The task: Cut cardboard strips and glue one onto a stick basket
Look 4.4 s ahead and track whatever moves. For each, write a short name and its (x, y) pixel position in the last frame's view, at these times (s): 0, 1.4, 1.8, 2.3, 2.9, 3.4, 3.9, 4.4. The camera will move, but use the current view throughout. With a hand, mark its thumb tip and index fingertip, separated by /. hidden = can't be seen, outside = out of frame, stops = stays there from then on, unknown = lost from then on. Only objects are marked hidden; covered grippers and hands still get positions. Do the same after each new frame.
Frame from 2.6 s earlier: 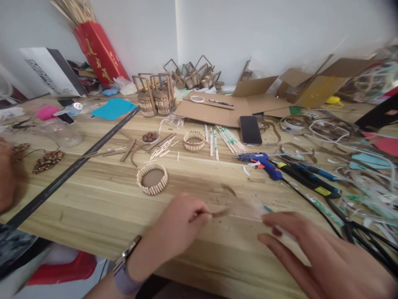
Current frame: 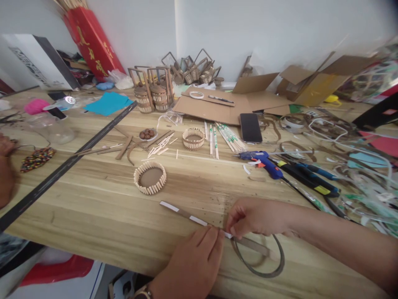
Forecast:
brown cardboard strip: (216, 229) (216, 229) (216, 229) (222, 233) (224, 234) (223, 233) (227, 234) (238, 234)
thin roll of double-sided tape: (259, 249) (257, 249) (267, 263) (278, 273) (283, 280) (284, 282) (284, 284) hidden
left hand: (218, 254)/(223, 234) (223, 254)/(223, 234) (226, 254)/(224, 237) (225, 257)/(223, 237) (225, 257)/(223, 235) (228, 256)/(230, 233) (227, 251)/(229, 235) (231, 232)/(231, 246)
right hand: (238, 238)/(237, 243) (237, 237)/(239, 244) (238, 236)/(243, 251) (246, 237)/(248, 248) (245, 244)/(250, 249) (245, 245)/(253, 250) (247, 242)/(252, 252) (250, 235)/(247, 243)

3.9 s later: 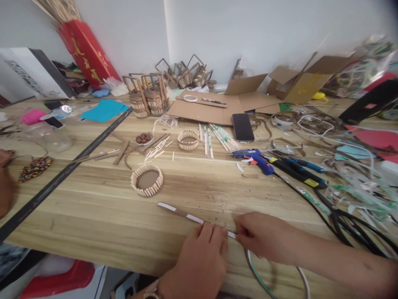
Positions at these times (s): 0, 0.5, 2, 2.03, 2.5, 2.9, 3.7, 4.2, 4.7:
brown cardboard strip: (223, 230) (232, 229) (209, 229) (210, 230) (193, 236) (187, 242) (184, 245) (184, 246) (185, 234)
thin roll of double-sided tape: (277, 272) hidden (259, 216) (259, 218) (256, 216) (256, 242) (265, 231) (290, 242) (312, 252)
left hand: (223, 246)/(225, 231) (225, 227)/(226, 240) (200, 223)/(205, 237) (198, 223)/(203, 235) (231, 251)/(236, 251) (225, 239)/(234, 233) (223, 243)/(233, 248) (232, 255)/(241, 232) (230, 260)/(232, 248)
right hand: (242, 236)/(247, 246) (244, 229)/(242, 237) (247, 218)/(235, 193) (246, 219)/(235, 194) (246, 231)/(230, 207) (250, 246)/(236, 237) (259, 238)/(231, 220) (267, 234)/(273, 248) (281, 236)/(294, 251)

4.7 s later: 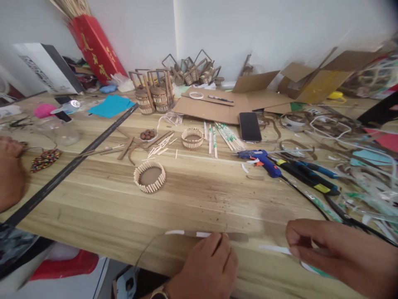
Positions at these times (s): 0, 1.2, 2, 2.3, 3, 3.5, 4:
brown cardboard strip: (185, 233) (190, 232) (190, 232) (189, 231) (235, 232) (229, 227) (218, 208)
thin roll of double-sided tape: (320, 262) (289, 266) (291, 270) (290, 270) (274, 244) (262, 223) (295, 209)
left hand: (230, 263)/(233, 251) (234, 269)/(234, 251) (240, 267)/(239, 239) (253, 275)/(242, 238) (237, 234)/(244, 249) (234, 226)/(242, 240) (212, 203)/(217, 203)
right hand: (286, 242)/(300, 260) (248, 242)/(261, 248) (254, 237)/(256, 246) (255, 237)/(256, 245) (258, 235)/(256, 245) (263, 244)/(242, 225) (283, 227)/(276, 213)

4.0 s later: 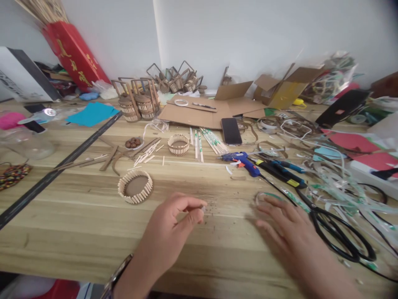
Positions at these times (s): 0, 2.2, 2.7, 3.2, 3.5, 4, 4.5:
brown cardboard strip: (203, 211) (225, 176) (202, 169) (187, 161) (185, 160) (188, 164) (188, 166)
large black scissors: (320, 217) (320, 217) (284, 211) (243, 204) (216, 199) (218, 202) (217, 203)
left hand: (197, 207)/(202, 206) (240, 207)/(245, 191) (215, 194)/(214, 174) (199, 177)/(196, 159) (197, 177)/(193, 160) (200, 186)/(198, 164) (200, 189)/(198, 166)
right hand: (262, 222)/(257, 209) (271, 229)/(268, 232) unknown

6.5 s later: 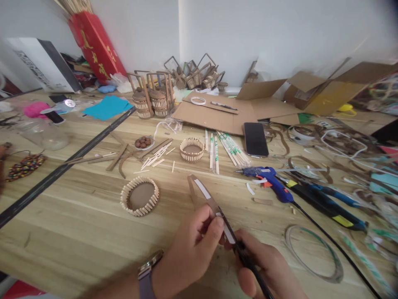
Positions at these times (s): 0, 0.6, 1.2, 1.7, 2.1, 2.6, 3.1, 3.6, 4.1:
brown cardboard strip: (207, 196) (208, 198) (209, 198) (213, 200) (218, 205) (214, 209) (217, 211) (220, 214) (219, 221)
large black scissors: (242, 252) (243, 257) (243, 257) (243, 257) (245, 258) (246, 263) stops
left hand: (222, 217)/(220, 237) (219, 210)/(217, 229) (218, 212)/(216, 233) (224, 218)/(220, 240) (226, 221)/(223, 241) (216, 209)/(213, 228) (219, 214)/(219, 231) (224, 219)/(224, 236) (216, 208)/(211, 227)
right hand: (241, 282)/(228, 255) (240, 277)/(227, 259) (246, 283)/(228, 260) (247, 279)/(227, 258) (251, 278)/(229, 262) (245, 284)/(226, 264) (250, 278)/(227, 263) (246, 275)/(225, 262) (246, 289)/(229, 266)

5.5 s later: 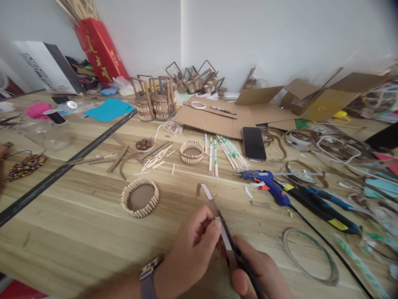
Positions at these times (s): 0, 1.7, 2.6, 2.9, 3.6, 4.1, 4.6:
brown cardboard strip: (221, 227) (219, 219) (218, 221) (219, 223) (229, 240) (221, 226) (266, 228)
large black scissors: (240, 261) (243, 263) (260, 240) (278, 242) (330, 245) stops
left hand: (222, 218)/(215, 236) (222, 219)/(219, 240) (220, 216)/(213, 238) (221, 221)/(214, 243) (231, 246)/(217, 263) (226, 225)/(216, 243) (240, 241)/(236, 255)
right hand: (236, 287)/(230, 271) (240, 289)/(219, 260) (239, 233)/(237, 232) unknown

